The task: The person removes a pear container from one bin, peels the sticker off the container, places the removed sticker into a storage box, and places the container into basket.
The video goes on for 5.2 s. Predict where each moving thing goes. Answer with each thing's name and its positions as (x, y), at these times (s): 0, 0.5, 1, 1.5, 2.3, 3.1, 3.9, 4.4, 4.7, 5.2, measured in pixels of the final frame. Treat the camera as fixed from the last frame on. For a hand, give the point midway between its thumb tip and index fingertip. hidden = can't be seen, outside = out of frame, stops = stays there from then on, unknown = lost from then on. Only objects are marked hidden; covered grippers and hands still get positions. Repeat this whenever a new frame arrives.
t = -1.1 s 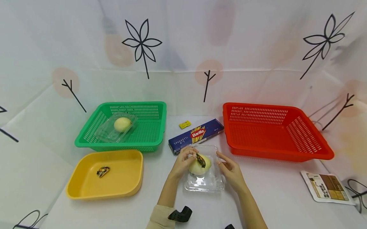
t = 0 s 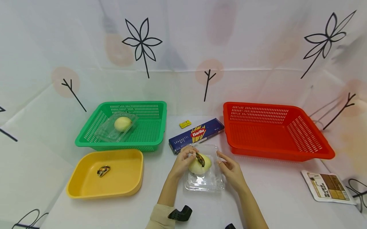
round black and yellow sticker: (200, 160) (200, 160) (198, 157) (197, 157) (155, 159) (119, 161) (122, 168) stops
left hand: (201, 156) (201, 155) (200, 155) (198, 154) (154, 159) (118, 160) (121, 169) stops

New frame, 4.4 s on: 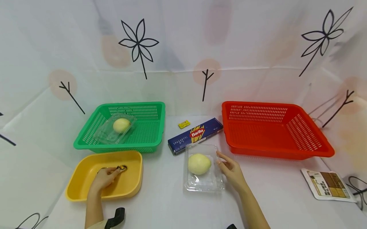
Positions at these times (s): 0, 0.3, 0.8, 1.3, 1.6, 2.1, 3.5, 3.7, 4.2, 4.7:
left hand: (121, 171) (121, 168) (123, 169) (123, 168) (127, 168) (153, 160) (195, 163) (195, 163) (194, 163) (191, 157)

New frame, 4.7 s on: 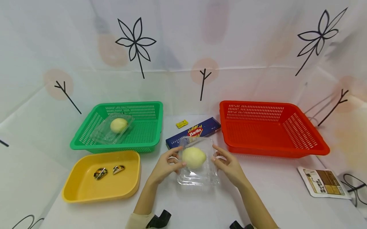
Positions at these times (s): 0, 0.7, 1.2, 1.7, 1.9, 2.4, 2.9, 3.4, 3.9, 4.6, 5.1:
clear plastic container with pear: (198, 161) (186, 147) (173, 137) (155, 123) (150, 120) (141, 121) (137, 128) (137, 127) (136, 126) (138, 127) (139, 127)
left hand: (189, 157) (177, 144) (161, 138) (143, 127) (138, 124) (128, 121) (126, 126) (129, 126) stops
right hand: (217, 153) (207, 140) (193, 132) (176, 124) (170, 121) (157, 122) (152, 126) (152, 128) (149, 129) (153, 127) (155, 129)

